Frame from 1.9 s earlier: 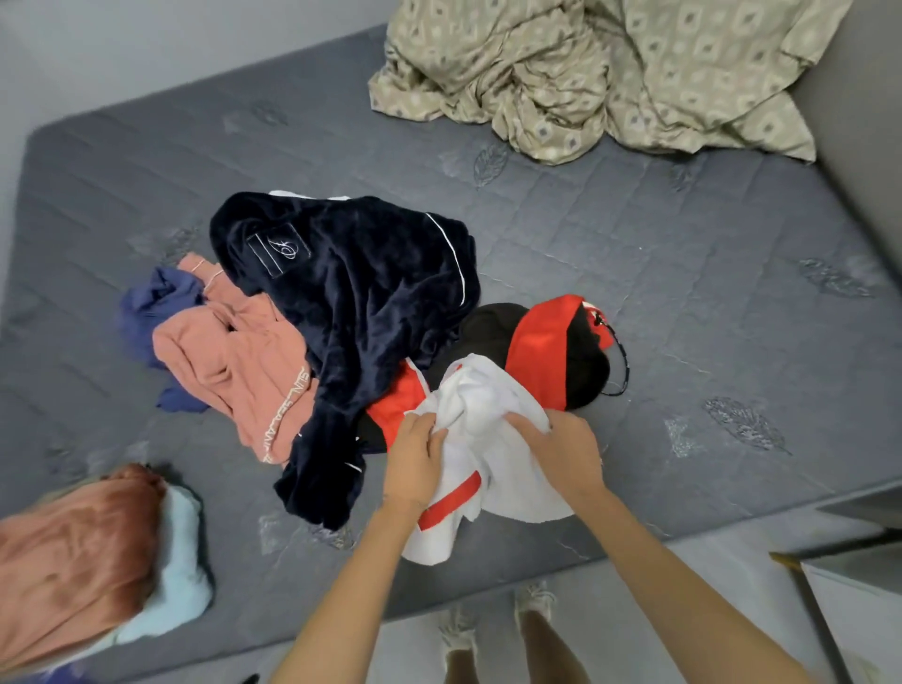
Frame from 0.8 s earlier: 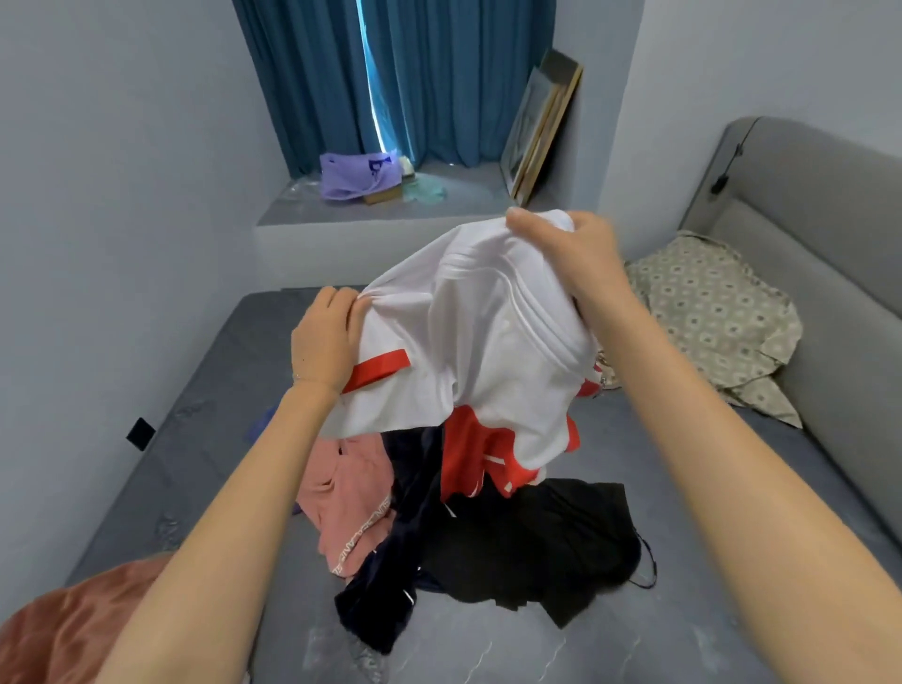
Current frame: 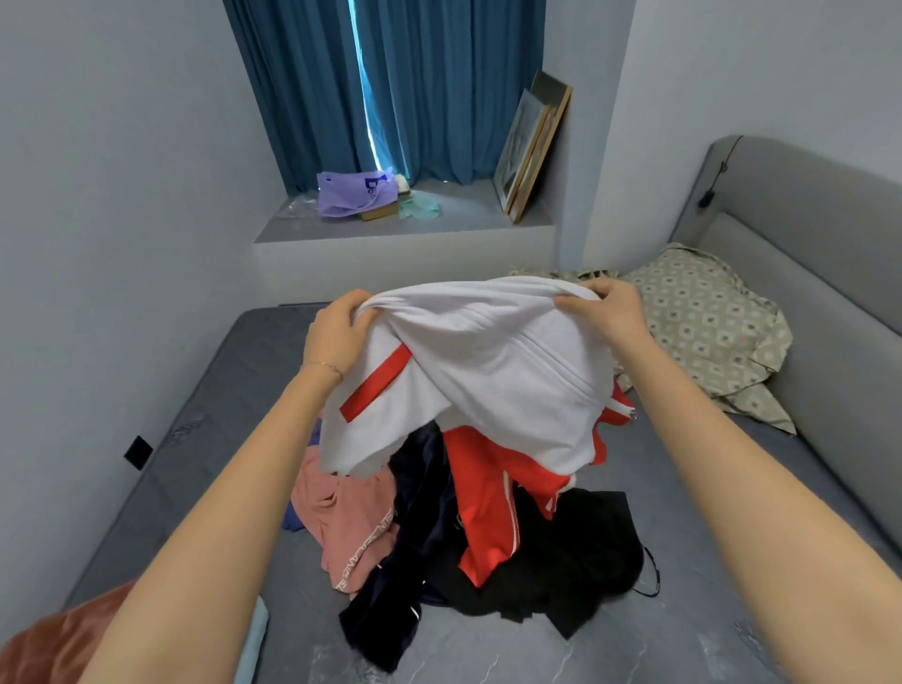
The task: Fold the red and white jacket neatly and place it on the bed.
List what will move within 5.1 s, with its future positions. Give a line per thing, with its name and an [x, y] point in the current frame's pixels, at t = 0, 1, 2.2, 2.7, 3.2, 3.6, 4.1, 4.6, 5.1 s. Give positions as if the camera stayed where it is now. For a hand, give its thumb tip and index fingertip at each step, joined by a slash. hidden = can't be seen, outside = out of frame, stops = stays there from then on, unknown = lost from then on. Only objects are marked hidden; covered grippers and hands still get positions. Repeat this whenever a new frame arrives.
red and white zip jacket: [476, 395] [476, 536] [439, 508] [434, 478] [432, 486] [414, 478] [407, 476] [408, 421] [381, 492]
left hand: [372, 304]/[377, 308] [476, 453]/[478, 465] [411, 422]/[411, 422] [380, 399]/[389, 404] [399, 410]/[408, 413] [374, 394]/[386, 399] [317, 382]/[321, 377] [307, 338]/[293, 360] [241, 298]/[203, 336]
right hand: [553, 299]/[563, 296] [493, 502]/[487, 490] [464, 458]/[473, 474] [415, 390]/[439, 414] [466, 397]/[462, 399] [430, 438]/[459, 403] [450, 382]/[447, 389] [476, 302]/[474, 312] [536, 287]/[528, 301]

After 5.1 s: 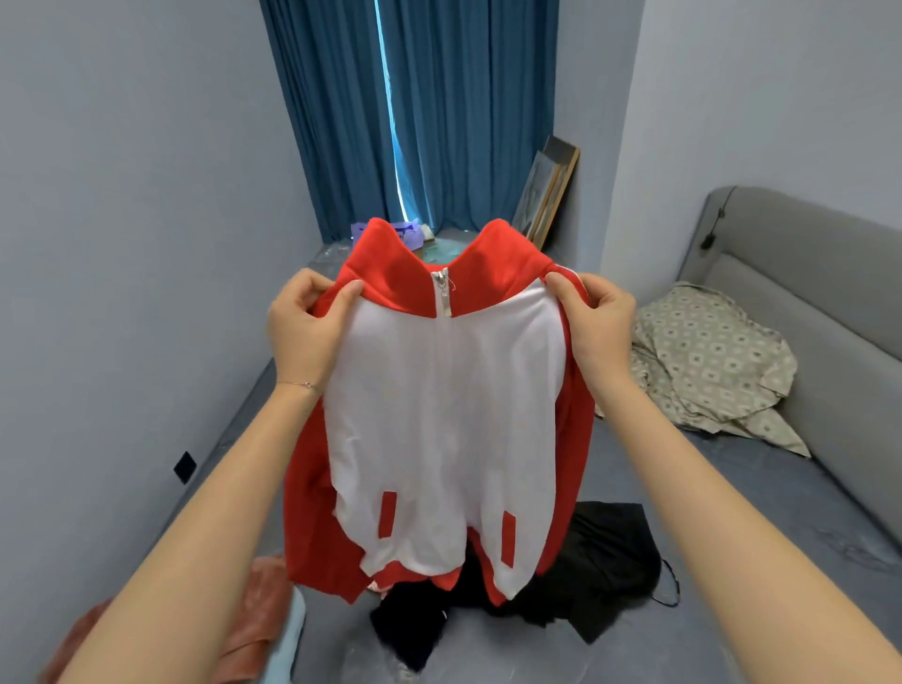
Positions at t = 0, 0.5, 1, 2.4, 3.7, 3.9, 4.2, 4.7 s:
red and white zip jacket: [444, 416] [458, 511] [465, 527] [474, 535] [522, 499] [521, 500] [514, 501] [507, 503]
left hand: [356, 281]/[336, 301] [392, 379]/[382, 385] [428, 437]/[425, 441] [544, 559]/[547, 532] [620, 484]/[621, 486] [619, 506]/[620, 498] [624, 525]/[620, 508] [623, 533]/[626, 530]
right hand: [551, 275]/[546, 285] [515, 369]/[526, 388] [507, 442]/[506, 445] [570, 591]/[595, 579] [700, 521]/[706, 528] [691, 541]/[696, 548] [705, 558]/[731, 558] [742, 545]/[755, 554]

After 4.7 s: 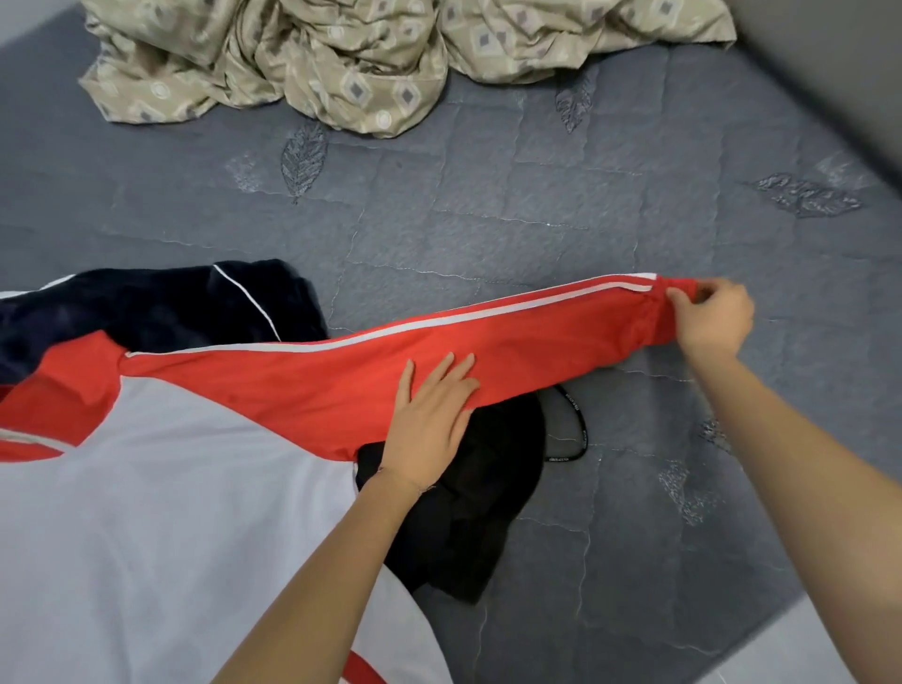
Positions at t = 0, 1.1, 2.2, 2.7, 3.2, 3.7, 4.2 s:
red and white zip jacket: [204, 494] outside outside outside outside outside outside
left hand: [470, 403]/[474, 385] outside outside outside outside outside outside
right hand: [670, 291]/[688, 295] outside outside outside outside outside outside

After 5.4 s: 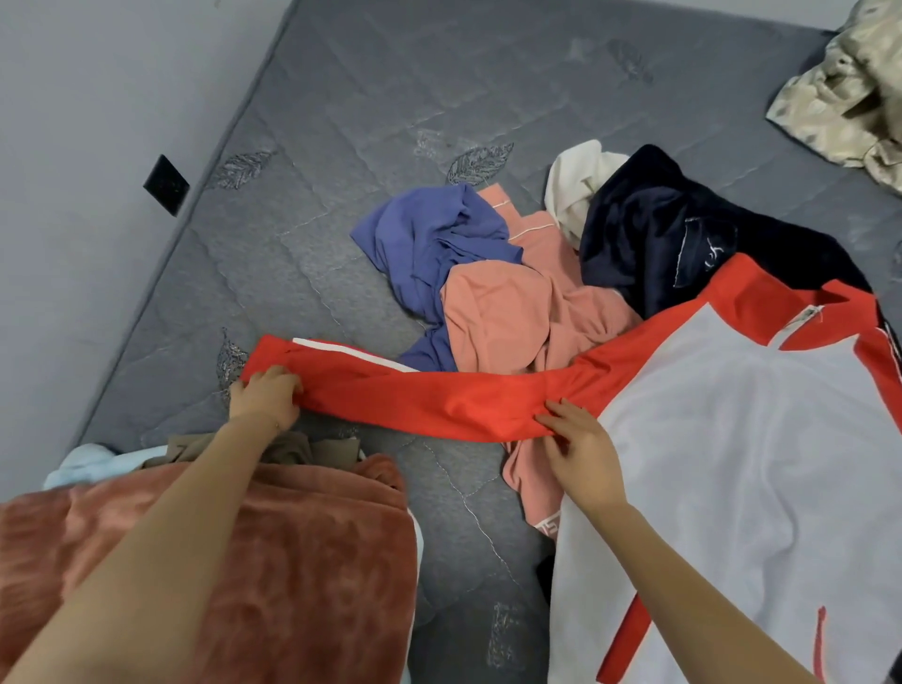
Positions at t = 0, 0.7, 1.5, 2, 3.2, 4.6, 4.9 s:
red and white zip jacket: [726, 487] [741, 491] [877, 523] [844, 509] [769, 491] outside [891, 476]
left hand: [288, 403]/[298, 388] [305, 364]/[272, 378] [722, 365]/[731, 362] [831, 440]/[871, 426] [623, 338]/[598, 346] outside outside
right hand: [547, 438]/[537, 419] [556, 411]/[589, 360] [770, 362]/[734, 354] outside/[891, 424] outside outside outside

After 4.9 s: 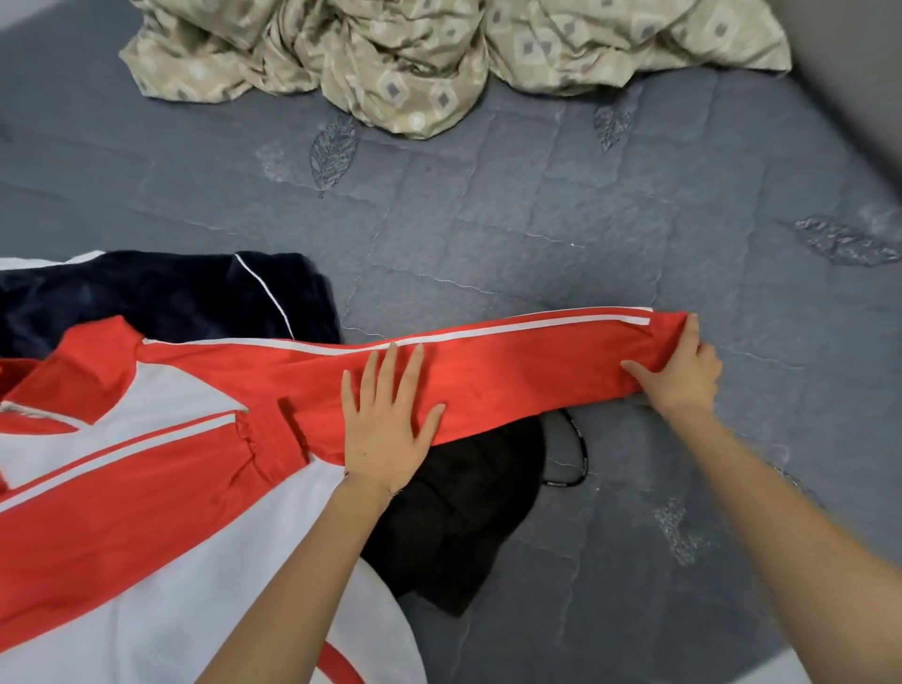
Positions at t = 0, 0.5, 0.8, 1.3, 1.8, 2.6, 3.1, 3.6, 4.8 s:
red and white zip jacket: [197, 501] [148, 552] [103, 614] [108, 616] [148, 595] [137, 653] [173, 625] outside [101, 535]
left hand: [438, 401]/[415, 351] [371, 397]/[359, 355] [171, 424]/[210, 426] outside outside outside outside outside [35, 537]/[20, 480]
right hand: [622, 363]/[695, 322] [420, 341]/[422, 349] [172, 466]/[171, 436] [233, 476]/[278, 404] [210, 494]/[232, 421] outside outside outside [146, 446]/[196, 376]

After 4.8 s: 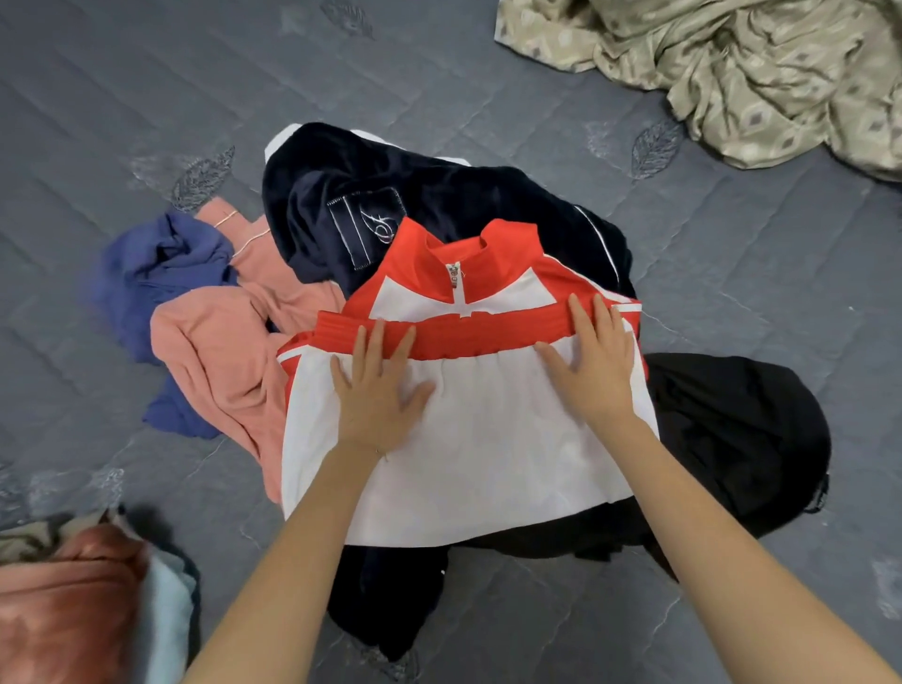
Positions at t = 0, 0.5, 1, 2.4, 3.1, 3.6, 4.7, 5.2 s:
red and white zip jacket: [465, 395] [472, 393] [467, 369] [460, 379] [456, 393] [371, 401] [354, 400] [363, 402]
left hand: [426, 376]/[403, 325] [403, 334]/[345, 299] [295, 277]/[299, 282] [587, 473]/[592, 409] [537, 463]/[533, 441] [310, 486]/[308, 475] [375, 521]/[327, 506] [367, 480]/[304, 480]
right hand: [540, 338]/[579, 298] [592, 302]/[599, 298] [605, 245]/[614, 242] [613, 339]/[634, 327] [579, 309]/[583, 290] [340, 323]/[326, 315] [407, 330]/[454, 263] [411, 326]/[418, 298]

